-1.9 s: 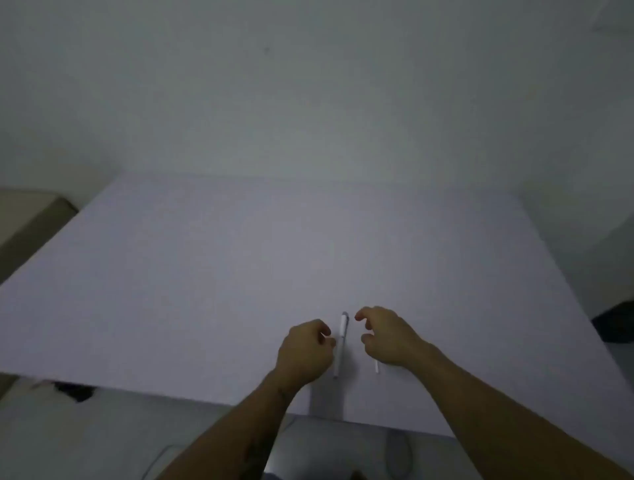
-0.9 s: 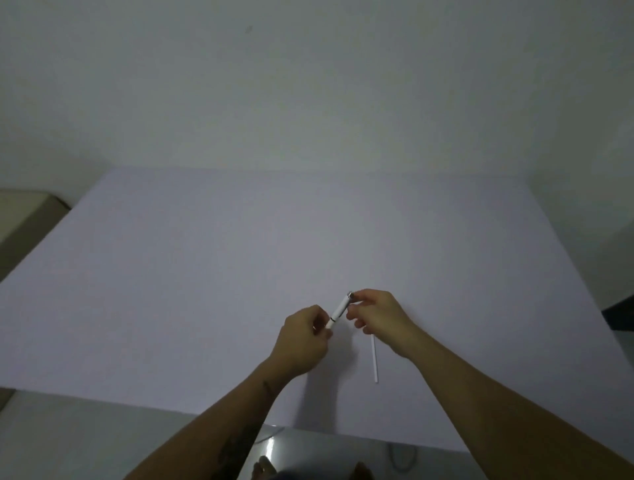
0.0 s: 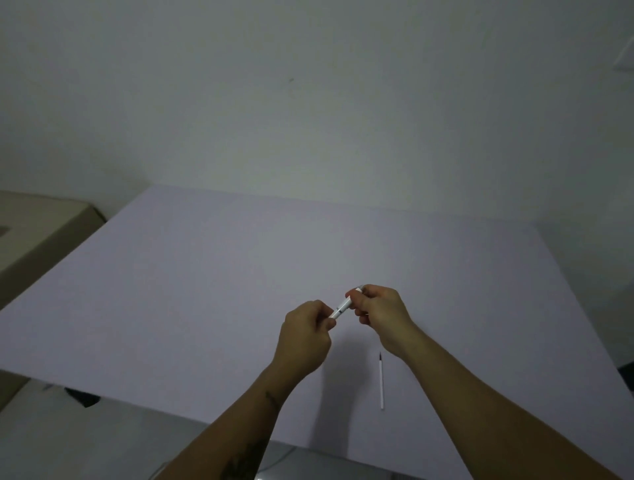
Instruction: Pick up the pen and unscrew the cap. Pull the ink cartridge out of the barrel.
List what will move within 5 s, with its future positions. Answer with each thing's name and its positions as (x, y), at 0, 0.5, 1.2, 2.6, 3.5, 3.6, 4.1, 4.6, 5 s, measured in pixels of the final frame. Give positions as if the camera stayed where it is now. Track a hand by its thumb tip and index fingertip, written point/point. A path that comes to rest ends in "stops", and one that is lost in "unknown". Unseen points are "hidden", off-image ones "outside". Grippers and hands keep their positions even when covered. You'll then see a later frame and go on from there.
white pen barrel: (334, 316) (293, 338) (284, 337) (279, 294) (291, 294) (290, 293) (293, 289) stops
white pen cap with clip: (349, 301) (363, 307) (334, 366) (336, 384) stops
silver conical pen tip: hidden (306, 326) (296, 328) (293, 288) (303, 289) (303, 287) (306, 283) (310, 283) (311, 283)
left hand: (327, 317)/(331, 318) (290, 340)/(294, 344) (279, 340)/(284, 342) (282, 298)/(281, 298) (286, 294)/(290, 297) (285, 292)/(290, 296) (288, 290)/(292, 294) (294, 289)/(297, 291) (295, 289)/(297, 289)
right hand: (355, 292)/(347, 297) (365, 301)/(361, 308) (330, 369)/(335, 364) (294, 283)/(291, 290) (309, 285)/(305, 286) (312, 286)/(303, 282) (317, 284)/(306, 279) (318, 281)/(313, 281) (315, 278)/(313, 286)

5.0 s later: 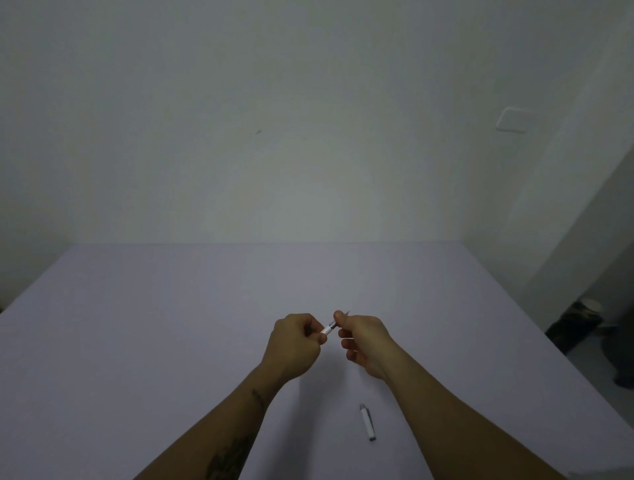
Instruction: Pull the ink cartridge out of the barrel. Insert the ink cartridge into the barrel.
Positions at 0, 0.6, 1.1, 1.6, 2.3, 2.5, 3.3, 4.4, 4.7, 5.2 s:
white pen barrel: (326, 331) (330, 333) (334, 333) (338, 329) (338, 331) (337, 329) (324, 335) (342, 361) (355, 356) (362, 369)
silver conical pen tip: (336, 323) (340, 326) (343, 327) (346, 324) (348, 325) (349, 322) (372, 308) (378, 370) stops
black and yellow ink cartridge: hidden hidden hidden hidden hidden hidden (347, 313) (361, 335) (375, 327) (425, 379)
left hand: (321, 332)/(323, 332) (326, 336)/(329, 336) (329, 335)/(333, 335) (333, 331)/(337, 331) (334, 332)/(337, 332) (330, 330)/(334, 331) (322, 339)/(326, 340) (342, 363)/(340, 363) (356, 359)/(354, 357) (359, 371)/(362, 372)
right hand: (338, 317)/(336, 326) (346, 324)/(337, 324) (348, 325)/(341, 325) (347, 318)/(343, 323) (353, 323)/(345, 324) (355, 321)/(345, 318) (371, 312)/(366, 307) (366, 357)/(358, 353) (363, 338)/(359, 340) (416, 383)/(422, 388)

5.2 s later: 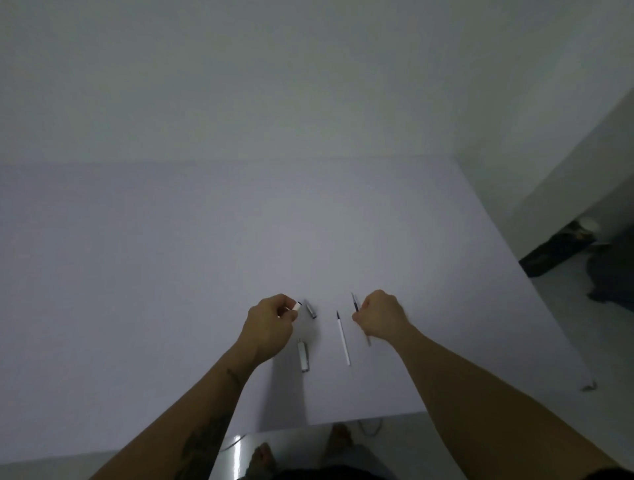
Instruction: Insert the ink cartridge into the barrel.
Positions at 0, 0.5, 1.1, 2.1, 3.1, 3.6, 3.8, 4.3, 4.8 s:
white pen barrel: (295, 308) (293, 321) (287, 314) (280, 305) (266, 299) (270, 289) (270, 285) (274, 290) (272, 291)
silver conical pen tip: (310, 309) (310, 309) (310, 309) (310, 309) (287, 258) (288, 263) (288, 268) (288, 277) (284, 279)
black and yellow ink cartridge: (362, 319) hidden hidden hidden (356, 335) stops
white ink cartridge: (344, 338) (344, 338) (328, 302) (285, 288) (276, 283) (279, 276) (279, 275) hidden hidden
left hand: (292, 309)/(296, 310) (288, 331)/(294, 321) (285, 321)/(285, 315) (278, 310)/(277, 307) (268, 307)/(266, 303) (271, 295)/(269, 292) (269, 289)/(271, 287) (270, 295)/(274, 294) (266, 294)/(270, 294)
right hand: (358, 318)/(364, 323) (351, 320)/(358, 324) (330, 306)/(331, 311) (324, 307)/(320, 303) (290, 262)/(286, 256) (291, 267)/(285, 260) (291, 270)/(287, 265) (289, 276)/(287, 276) (289, 273)/(284, 262)

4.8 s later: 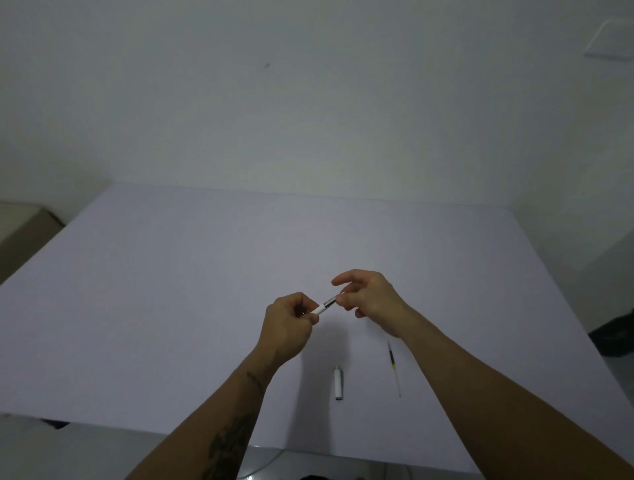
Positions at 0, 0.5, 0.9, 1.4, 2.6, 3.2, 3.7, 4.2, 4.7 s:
silver conical pen tip: (333, 300) (340, 298) (336, 311) (337, 312) (334, 309) (345, 300) (339, 305) (339, 304) (333, 303)
left hand: (313, 313)/(318, 313) (320, 313)/(324, 313) (317, 318)/(322, 316) (313, 320)/(317, 315) (315, 314)/(320, 311) (318, 307)/(325, 302) (318, 309)/(325, 304) (311, 310)/(319, 306) (307, 310)/(314, 305)
right hand: (337, 296)/(333, 285) (335, 301)/(337, 289) (337, 300)/(346, 312) (335, 318)/(336, 309) (336, 299)/(342, 308) (339, 304)/(345, 299) (336, 300)/(341, 300) (337, 308)/(340, 304) (332, 311)/(331, 293)

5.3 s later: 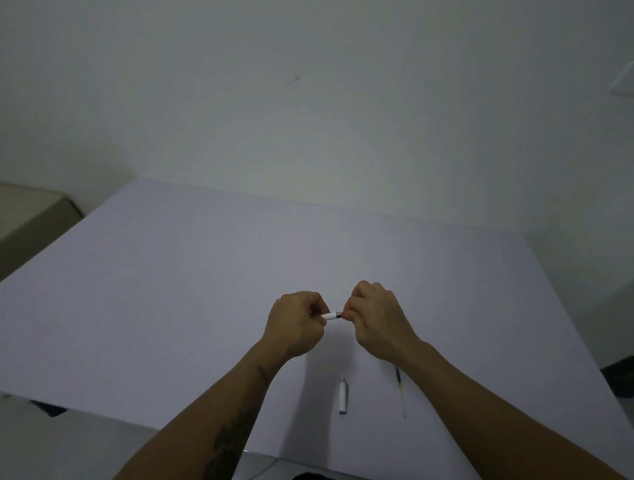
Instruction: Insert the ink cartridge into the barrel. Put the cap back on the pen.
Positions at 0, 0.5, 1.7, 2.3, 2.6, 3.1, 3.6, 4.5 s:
white pen barrel: (329, 316) (329, 317) (328, 315) (326, 316) (304, 330) (303, 363) (301, 370) (310, 334)
white pen cap with clip: (343, 397) (343, 397) (343, 397) (343, 397) (343, 397) (341, 382) (345, 386) (347, 318)
silver conical pen tip: (341, 314) (347, 315) (345, 313) (343, 314) (319, 325) (316, 352) (316, 363) (326, 326)
left hand: (320, 319)/(327, 314) (320, 320)/(327, 315) (319, 318)/(325, 312) (318, 315)/(323, 312) (299, 328)/(304, 327) (299, 364)/(301, 361) (295, 373)/(300, 371) (309, 338)/(310, 334)
right hand: (345, 308)/(345, 311) (345, 319)/(346, 310) (347, 315)/(348, 312) (344, 315)/(344, 312) (353, 348)/(348, 330) (335, 384)/(342, 375) (347, 396)/(345, 380) (355, 323)/(358, 312)

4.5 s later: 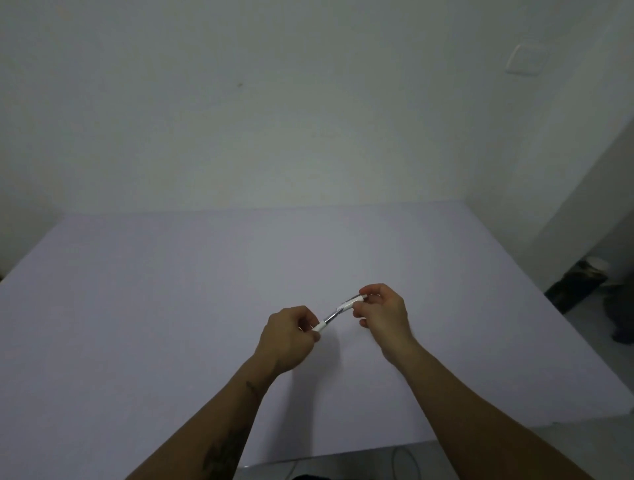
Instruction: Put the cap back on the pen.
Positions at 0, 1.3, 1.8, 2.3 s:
white pen barrel: (318, 328) (322, 314) (371, 385) (372, 404)
white pen cap with clip: (351, 303) (339, 294) (360, 339) (356, 355)
left hand: (318, 333)/(319, 328) (322, 319)/(320, 314) (310, 370)/(301, 338) (311, 381)/(298, 349)
right hand: (358, 306)/(358, 295) (331, 303)/(329, 299) (362, 352)/(362, 341) (360, 372)/(360, 362)

